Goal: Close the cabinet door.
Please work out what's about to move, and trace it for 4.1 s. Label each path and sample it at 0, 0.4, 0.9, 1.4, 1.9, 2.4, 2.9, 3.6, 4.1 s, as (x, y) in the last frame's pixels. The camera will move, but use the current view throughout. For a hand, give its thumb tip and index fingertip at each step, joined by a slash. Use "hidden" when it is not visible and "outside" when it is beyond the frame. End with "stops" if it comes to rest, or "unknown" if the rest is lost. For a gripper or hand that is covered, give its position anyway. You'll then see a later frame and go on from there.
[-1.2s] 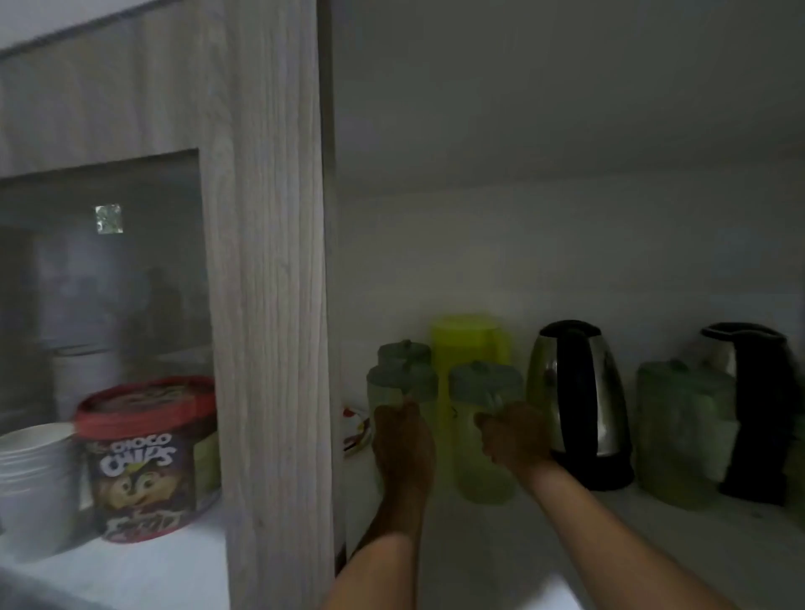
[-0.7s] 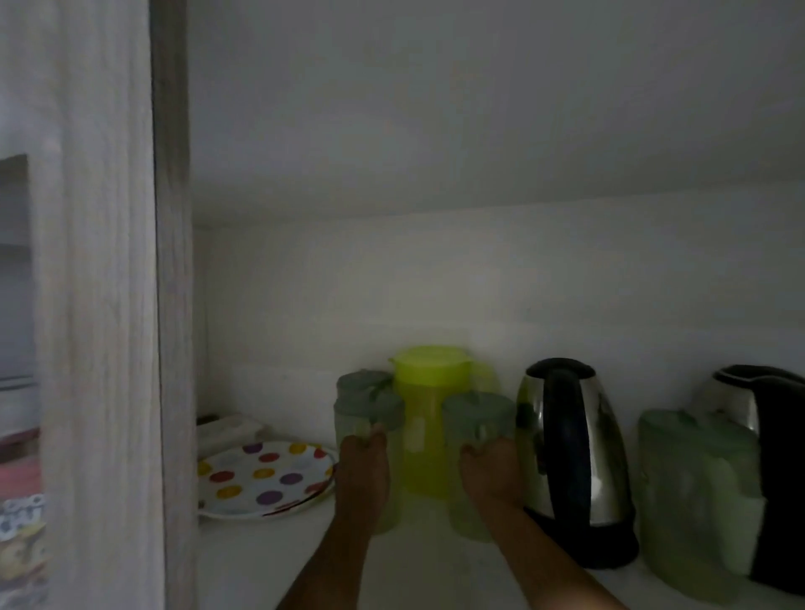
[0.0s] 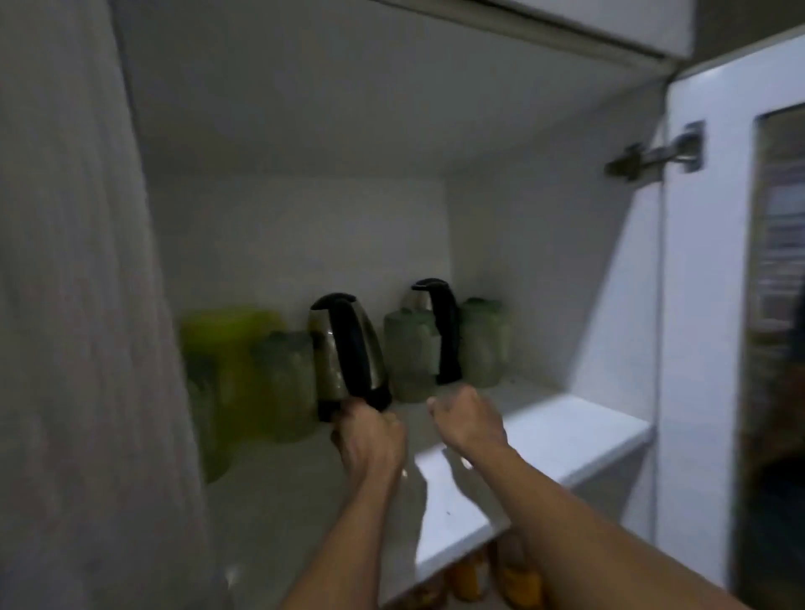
wood-framed glass cabinet door: (745, 352) (745, 352) (745, 352) outside outside outside (606, 354) (514, 359) (584, 366)
left hand: (385, 413)/(359, 414) outside unknown
right hand: (430, 396)/(448, 407) outside unknown

